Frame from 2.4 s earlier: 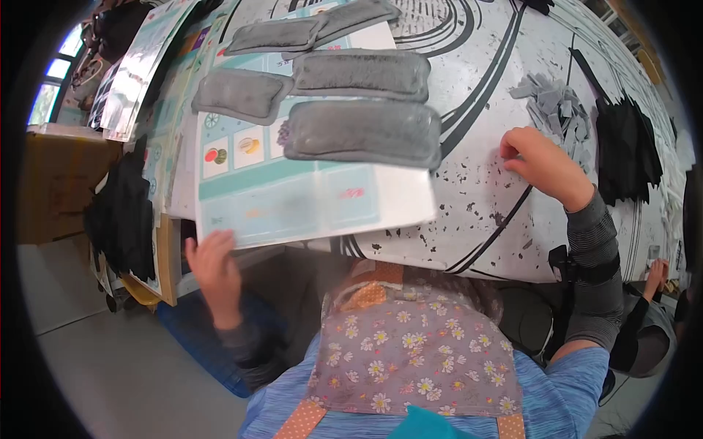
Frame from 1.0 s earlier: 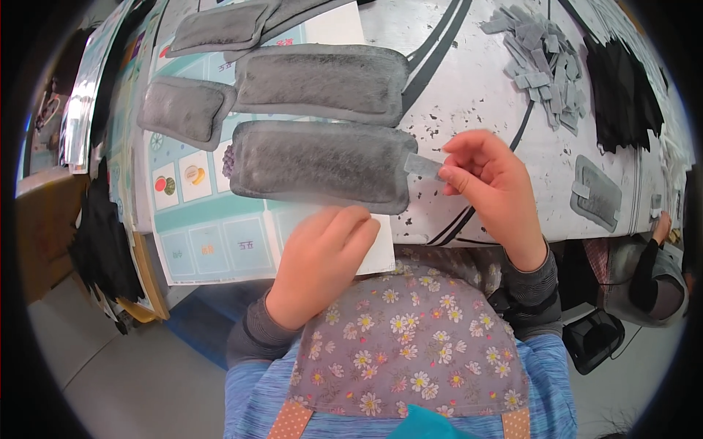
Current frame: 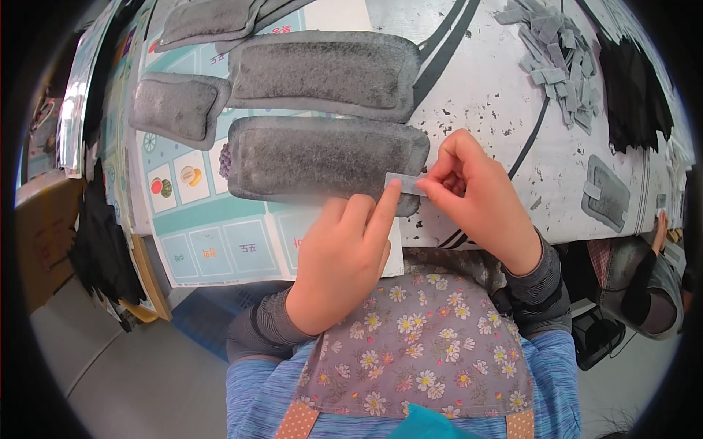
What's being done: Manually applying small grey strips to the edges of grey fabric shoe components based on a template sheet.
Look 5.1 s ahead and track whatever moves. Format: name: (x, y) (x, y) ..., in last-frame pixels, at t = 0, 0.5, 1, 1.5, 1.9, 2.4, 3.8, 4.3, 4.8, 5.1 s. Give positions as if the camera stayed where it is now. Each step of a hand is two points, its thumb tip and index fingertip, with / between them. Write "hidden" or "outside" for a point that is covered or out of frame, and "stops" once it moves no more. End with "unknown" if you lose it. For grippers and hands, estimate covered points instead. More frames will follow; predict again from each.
grey fabric pad: (327, 161) (327, 161) (327, 161) (327, 161) (327, 161) (327, 161) (327, 161) (327, 161) (325, 148) (412, 159)
small grey strip: (405, 184) (409, 183) (404, 201) (404, 201) (404, 201) (404, 201) (404, 201) (404, 201) (392, 183) (498, 215)
small grey strip: hidden hidden (544, 75) (596, 38) (252, 140) (243, 162) (250, 160) (244, 160) (242, 152) (303, 158)
left hand: (367, 235)/(394, 186) (368, 233)/(399, 187) (364, 234)/(378, 212) (301, 234)/(298, 224) (257, 222)/(248, 207) (257, 212)/(235, 172) (255, 191)/(247, 156) (266, 191)/(256, 160) (245, 191)/(223, 163) (246, 196)/(224, 168)
right hand: (425, 183)/(447, 170) (491, 140)/(507, 134) (547, 83)/(546, 66) (610, 46)/(609, 29) (297, 139)/(261, 151) (268, 157)/(248, 161) (288, 163)/(274, 157) (483, 158)/(488, 154) (418, 170)/(418, 173) (509, 193)/(491, 146)

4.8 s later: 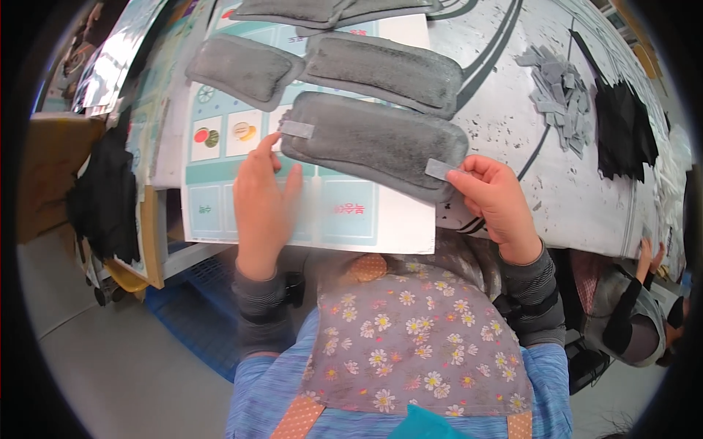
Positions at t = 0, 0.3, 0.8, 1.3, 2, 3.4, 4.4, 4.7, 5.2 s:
grey fabric pad: (376, 143) (457, 157) (604, 209) (623, 216) stops
small grey strip: (442, 170) (530, 190) (632, 235) hidden hidden hidden hidden hidden hidden
small grey strip: (297, 130) (366, 137) (582, 195) hidden hidden hidden hidden hidden hidden
small grey strip: hidden hidden hidden (553, 109) (534, 81) (448, 105) stops
left hand: (289, 167)/(275, 135) (287, 173)/(274, 140) (290, 180)/(278, 145) (307, 211)/(311, 180) (404, 192)/(411, 151) (413, 197)/(417, 155) (411, 197)/(415, 157) (422, 195)/(424, 157) (421, 197)/(423, 158)
right hand: (453, 174)/(451, 179) (530, 192)/(516, 157) (637, 239)/(636, 236) (555, 117)/(554, 104) (536, 97)/(543, 94) (460, 117)/(481, 117) (537, 88)/(536, 79) (552, 91)/(554, 87) (531, 47)/(533, 46)

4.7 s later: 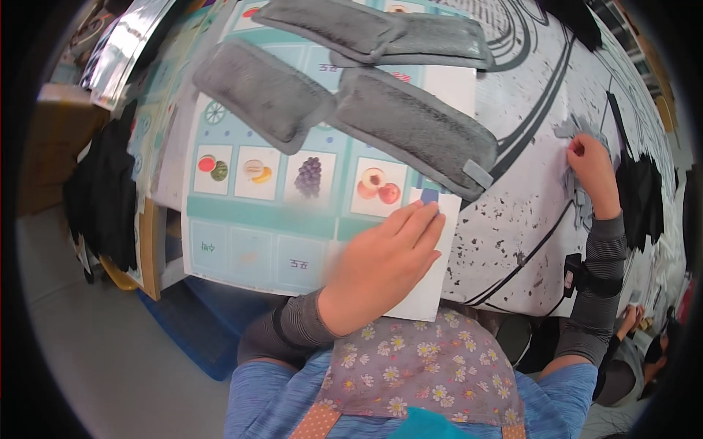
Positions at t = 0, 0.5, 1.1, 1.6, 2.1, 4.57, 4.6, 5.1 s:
fruit train template sheet: (321, 134) (321, 134) (321, 134) (338, 143) (343, 133) (388, 144) stops
grey fabric pad: (415, 128) (415, 128) (416, 129) (453, 161) (494, 241) (542, 253) stops
grey fabric pad: (264, 93) (264, 93) (264, 93) (295, 92) (277, 102) (328, 116) stops
grey fabric pad: (327, 24) (327, 24) (327, 24) (378, 33) (349, 27) (418, 51) stops
grey fabric pad: (434, 42) (434, 42) (434, 42) (478, 80) (457, 52) stops
small grey strip: (478, 173) (478, 173) (478, 174) (518, 208) (553, 279) (575, 284) stops
left hand: (431, 253)/(441, 220) (430, 255)/(439, 221) (426, 253)/(436, 220) (376, 333)/(392, 277) (401, 330)/(410, 263) (469, 288)/(479, 277) (470, 288)/(479, 276) (472, 294)/(484, 270)
right hand: (571, 151)/(574, 147) (569, 118)/(571, 117) (492, 178)/(494, 188) (520, 214)/(525, 220) (554, 283)/(560, 284) (509, 280)/(514, 263) stops

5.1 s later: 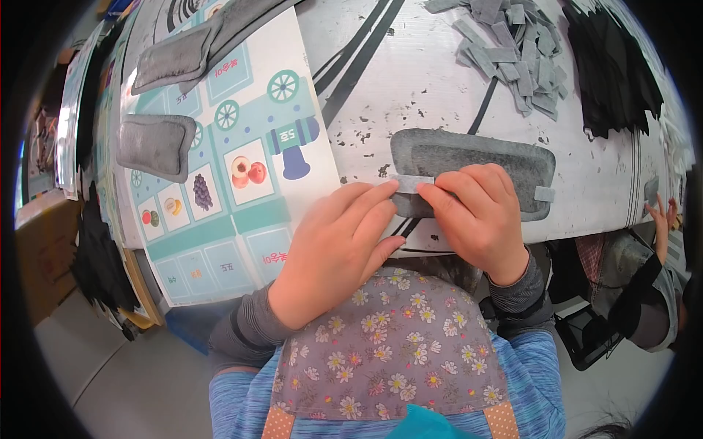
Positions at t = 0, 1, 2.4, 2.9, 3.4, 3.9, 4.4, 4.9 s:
fruit train template sheet: (207, 137) (207, 137) (211, 139) (226, 117) (281, 94) (285, 88) stops
grey fabric pad: (472, 165) (464, 171) (614, 185) (614, 185) (614, 185) (614, 185) hidden hidden
grey fabric pad: (156, 146) (156, 146) (156, 152) (171, 152) (209, 165) (215, 144) stops
grey fabric pad: (174, 61) (174, 61) (170, 66) (165, 74) (158, 109) (177, 87) stops
grey fabric pad: (242, 24) (242, 24) (251, 12) (237, 7) (199, 17) (210, 18) stops
small grey strip: hidden hidden (531, 77) (570, 71) (557, 73) (288, 202) (270, 94) (263, 110)
left hand: (391, 244)/(390, 213) (407, 239)/(417, 183) (249, 290)/(227, 240) (259, 304)/(244, 259) (401, 281)/(396, 239) (306, 204)/(311, 187) (262, 175)/(256, 174) (268, 164)/(260, 162)
right hand: (441, 210)/(432, 187) (552, 197)/(555, 194) (527, 75)/(549, 83) (569, 71)/(575, 74) (552, 67)/(559, 66) (324, 184)/(316, 179) (286, 82)/(291, 74) (294, 89)/(300, 73)

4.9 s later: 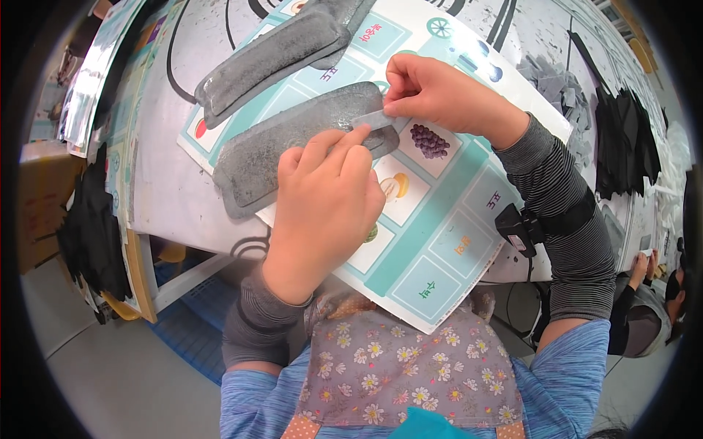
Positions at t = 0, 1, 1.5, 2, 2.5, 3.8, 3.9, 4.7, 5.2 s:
grey fabric pad: (299, 138) (299, 138) (299, 138) (299, 138) (299, 138) (299, 138) (299, 138) (294, 127) (285, 150)
small grey strip: (372, 121) (377, 122) (336, 142) hidden hidden hidden hidden (367, 127) (407, 142)
small grey strip: hidden hidden (278, 234) (233, 163) (245, 155) (251, 155) (255, 155) (234, 155) (195, 220)
left hand: (362, 175)/(357, 172) (370, 168)/(361, 166) (272, 235)/(289, 219) (216, 172)/(216, 163) (231, 151)/(225, 142) (249, 155)/(228, 140) (250, 155)/(228, 138) (250, 149)/(192, 117) (227, 214)/(121, 182)
right hand: (390, 109)/(402, 96) (407, 105)/(407, 92) (327, 240)/(300, 241) (267, 160)/(256, 161) (271, 158)/(265, 159) (285, 151)/(269, 150) (296, 145)/(269, 148) (448, 136)/(439, 102) (424, 135)/(400, 101)

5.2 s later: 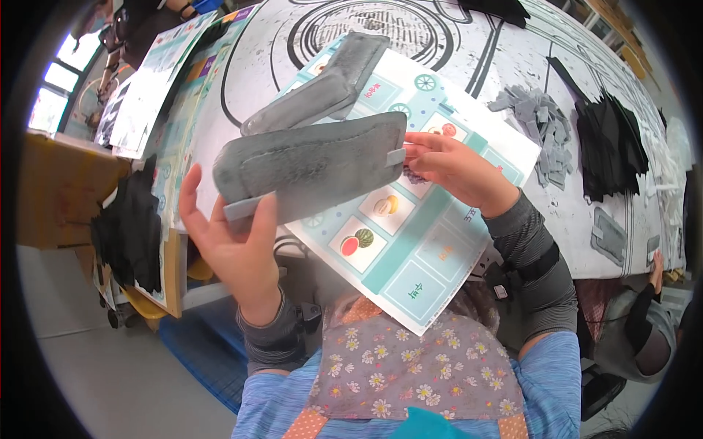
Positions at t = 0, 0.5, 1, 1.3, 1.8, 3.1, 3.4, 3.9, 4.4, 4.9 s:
fruit train template sheet: (390, 137) (390, 137) (390, 137) (376, 146) (350, 148) (308, 135) (318, 139) stops
grey fabric pad: (313, 167) (409, 179) (547, 237) (541, 230) (529, 220) stops
grey fabric pad: (297, 108) (297, 108) (297, 108) (297, 116) (263, 141) (332, 209) (353, 219) stops
grey fabric pad: (357, 64) (357, 64) (357, 64) (355, 65) (313, 81) (247, 213) (257, 224) stops
small grey strip: (395, 157) (488, 182) (591, 250) (579, 239) (568, 226) stops
small grey strip: (244, 207) (313, 219) (508, 238) (503, 231) stops
small grey strip: hidden hidden hidden hidden hidden hidden (505, 109) (504, 142) (435, 227) (414, 228)
left hand: (272, 198)/(196, 166) (312, 211)/(255, 159) (350, 240)/(350, 229) (376, 300)/(381, 254) (363, 275)/(367, 242) (295, 259)/(289, 244) (310, 262)/(305, 248) (330, 285)/(332, 277) (371, 269)/(387, 262) (381, 258)/(390, 255)
right hand: (415, 159)/(400, 137) (483, 184)/(473, 156) (590, 248)/(595, 232) (581, 240)/(593, 222) (466, 276)/(446, 252) (493, 94)/(489, 85) (505, 113)/(502, 104) (520, 146)/(508, 138) (455, 230)/(451, 224) (430, 226)/(440, 224)

